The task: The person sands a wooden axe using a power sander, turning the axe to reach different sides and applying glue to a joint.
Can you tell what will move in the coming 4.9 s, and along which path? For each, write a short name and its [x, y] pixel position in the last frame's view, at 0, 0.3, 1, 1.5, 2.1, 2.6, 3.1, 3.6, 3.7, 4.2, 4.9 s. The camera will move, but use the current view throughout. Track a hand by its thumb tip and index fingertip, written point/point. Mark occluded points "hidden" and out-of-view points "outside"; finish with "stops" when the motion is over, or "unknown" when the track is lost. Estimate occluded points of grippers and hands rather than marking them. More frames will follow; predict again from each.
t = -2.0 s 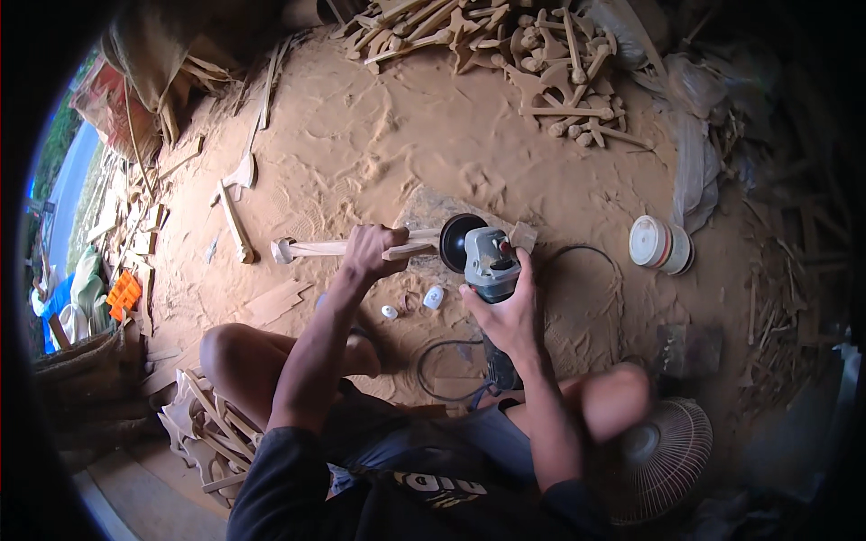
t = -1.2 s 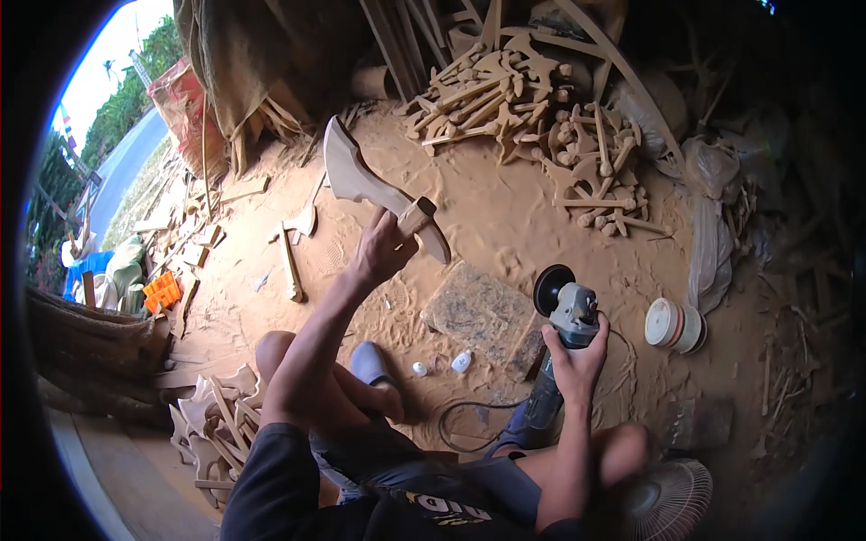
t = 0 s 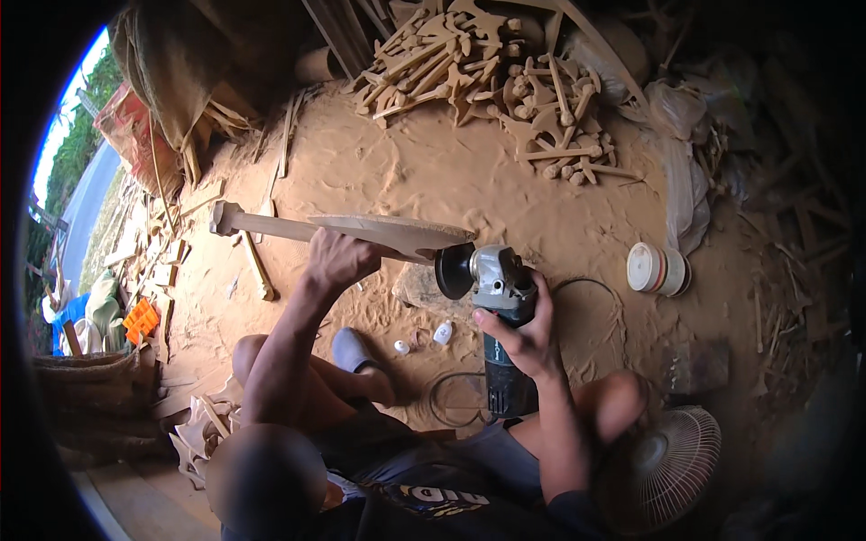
wooden axe: [349, 237] [340, 232] [333, 231] [314, 229] [358, 224] [356, 207] [392, 241] [430, 358] [435, 369] [449, 330] [439, 317]
angle grinder with sanding disc: [503, 314] [530, 311] [638, 331] [657, 334] [652, 334] [643, 328] [640, 330] [640, 331] [641, 331] [630, 328] [490, 341]
left hand: [365, 247]/[375, 244] [360, 233]/[370, 231] [303, 182]/[333, 187] [234, 176]/[309, 187] [333, 179]/[357, 169] [361, 188]/[350, 167] [386, 197]/[388, 191] [443, 341]/[439, 337] [451, 368]/[448, 367] [432, 365]/[427, 358] [416, 330]/[423, 328]
right hand: [482, 314]/[506, 274] [520, 301]/[542, 270] [687, 295]/[654, 284] [706, 306]/[675, 293] [699, 301]/[667, 290] [689, 294]/[660, 282] [683, 294]/[660, 275] [681, 298]/[657, 285] [689, 305]/[667, 290] [647, 306]/[640, 281] [468, 344]/[506, 306]

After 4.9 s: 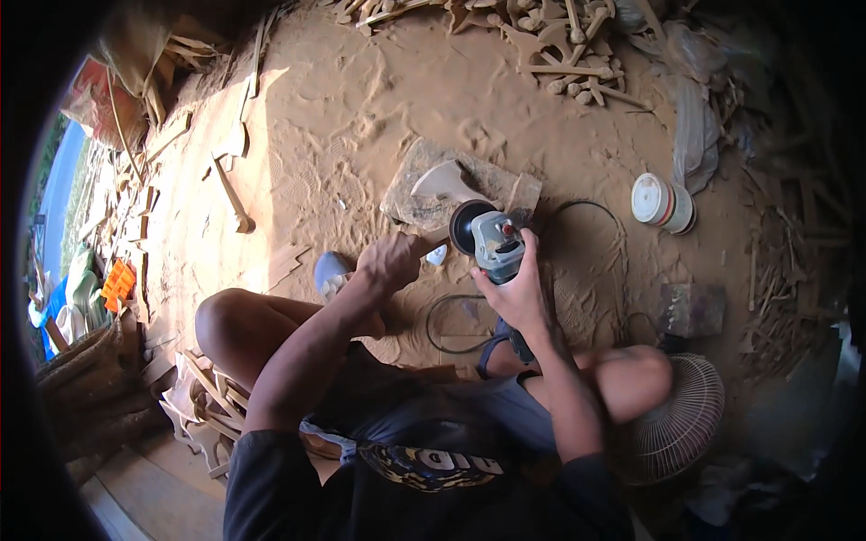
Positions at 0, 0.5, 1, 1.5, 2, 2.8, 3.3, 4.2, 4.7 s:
wooden axe: [437, 237] [433, 238] [447, 224] [464, 169] [423, 112] [366, 119] [351, 127] [348, 83] [363, 102]
angle grinder with sanding disc: [502, 268] [483, 263] [541, 247] [644, 267] [650, 275] [643, 272] [630, 267] [474, 212] [485, 202]
left hand: [410, 252]/[418, 249] [408, 250]/[417, 248] [416, 248]/[416, 251] [450, 212]/[433, 223] [414, 171]/[440, 176] [360, 168]/[409, 166] [414, 195]/[399, 148] [369, 68]/[352, 87] [372, 90]/[351, 61]
right hand: [477, 271]/[521, 228] [461, 270]/[504, 223] [513, 245]/[571, 211] [639, 238]/[677, 232] [657, 246]/[683, 239] [654, 237]/[677, 224] [647, 229]/[654, 216] [496, 208]/[462, 211] [475, 232]/[494, 216]

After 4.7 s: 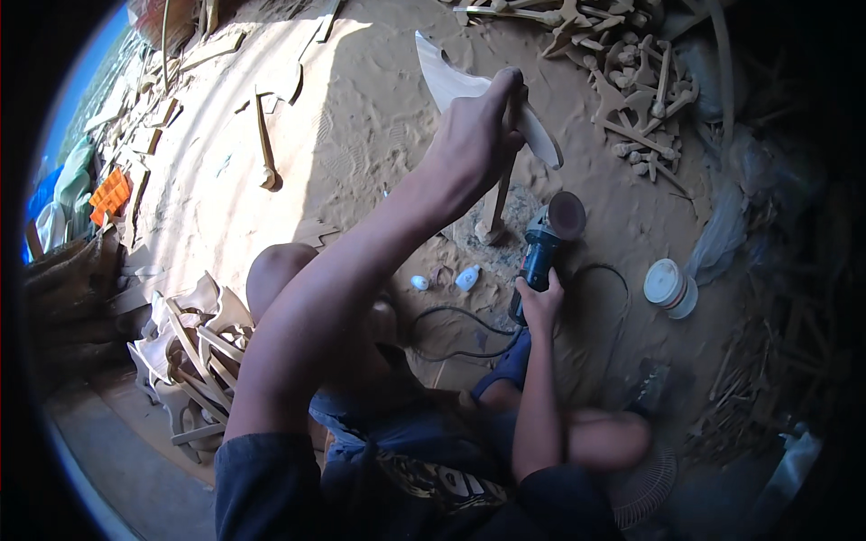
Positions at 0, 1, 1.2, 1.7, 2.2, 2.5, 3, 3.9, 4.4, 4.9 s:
wooden axe: [506, 142] [423, 135] [441, 134] [463, 140] [464, 147] [461, 152] [454, 147] [439, 143] [442, 144] [447, 146]
small white glue bottle with nozzle: [419, 283] [419, 283] [419, 283] [419, 283] [419, 283] [419, 283] [420, 283] [476, 197] [482, 199] [477, 226]
left hand: [521, 134]/[514, 89] [387, 122]/[387, 106] [414, 113]/[414, 107] [435, 125]/[439, 106] [442, 116]/[472, 102] [420, 123]/[432, 111] [425, 115]/[429, 114] [414, 119]/[432, 110] [409, 123]/[426, 116] [413, 127]/[432, 114]
right hand: [520, 281]/[540, 270] [410, 249]/[408, 251] [451, 219]/[452, 213] [464, 180]/[482, 160] [441, 212]/[492, 171] [458, 243]/[480, 215] [415, 289]/[423, 276] [457, 199]/[467, 197] [461, 201]/[471, 199] [457, 232]/[463, 229]

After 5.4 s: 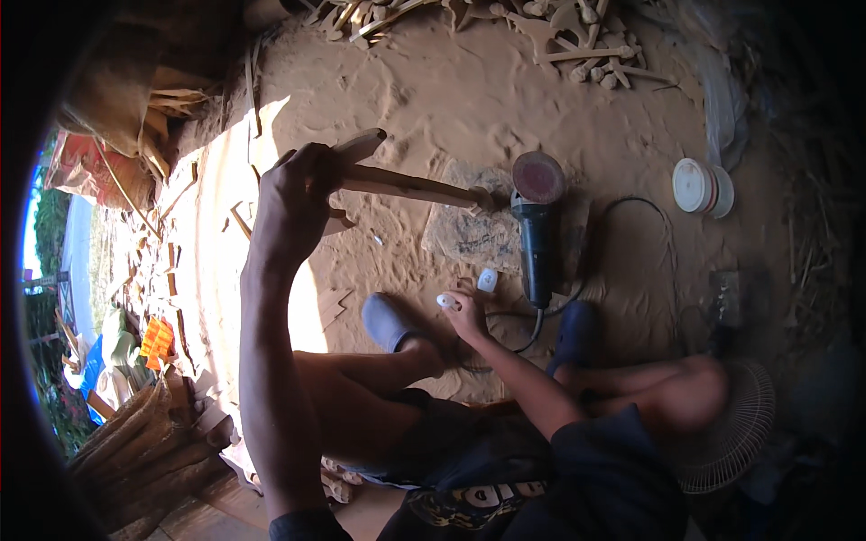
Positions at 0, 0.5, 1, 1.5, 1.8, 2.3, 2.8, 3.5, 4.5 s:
wooden axe: [371, 180] [339, 184] [339, 199] [345, 192] [350, 191] [368, 174] [469, 110] [371, 78] [512, 224]
angle grinder with sanding disc: [537, 234] [537, 234] [537, 234] [537, 234] [537, 234] [537, 234] [537, 234] [532, 222] [666, 304]
left hand: [333, 171]/[335, 161] [300, 186]/[297, 163] [308, 198]/[312, 195] [323, 197]/[339, 151] [320, 198]/[344, 155] [316, 174]/[326, 150] [378, 225]/[368, 226] [428, 301]/[444, 321] [457, 252]/[461, 245]
right hand: [443, 305]/[446, 292] [459, 279]/[464, 269] [446, 289]/[444, 290] [394, 187]/[386, 181] [406, 183]/[397, 180] [460, 192]/[452, 159] [454, 296]/[481, 277] [514, 270]/[551, 239] [661, 307]/[666, 272]

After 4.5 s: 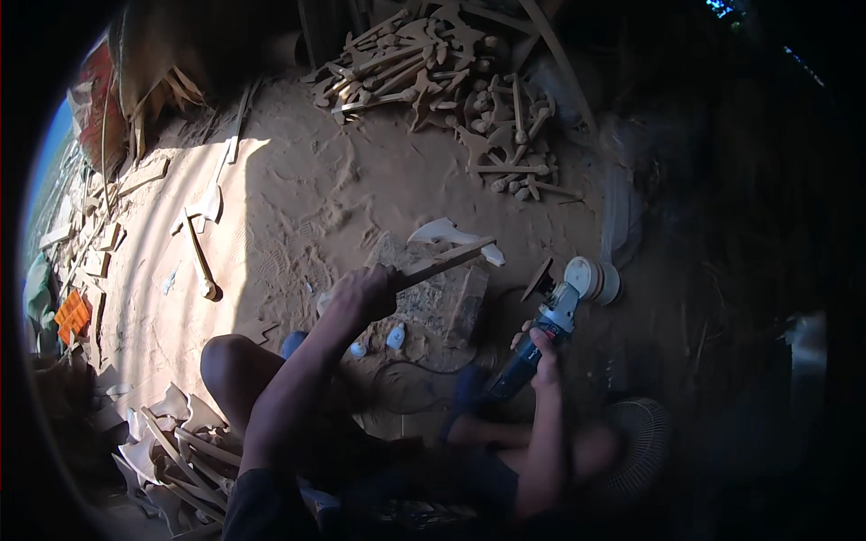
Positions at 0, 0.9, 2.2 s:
wooden axe: [426, 269] [404, 293] [405, 281]
angle grinder with sanding disc: [540, 338] [451, 337] [454, 332]
left hand: [385, 282]/[388, 280] [366, 305]/[367, 306] [367, 309]/[362, 309]
right hand: [534, 335]/[538, 314] [434, 338]/[473, 318] [435, 331]/[474, 315]

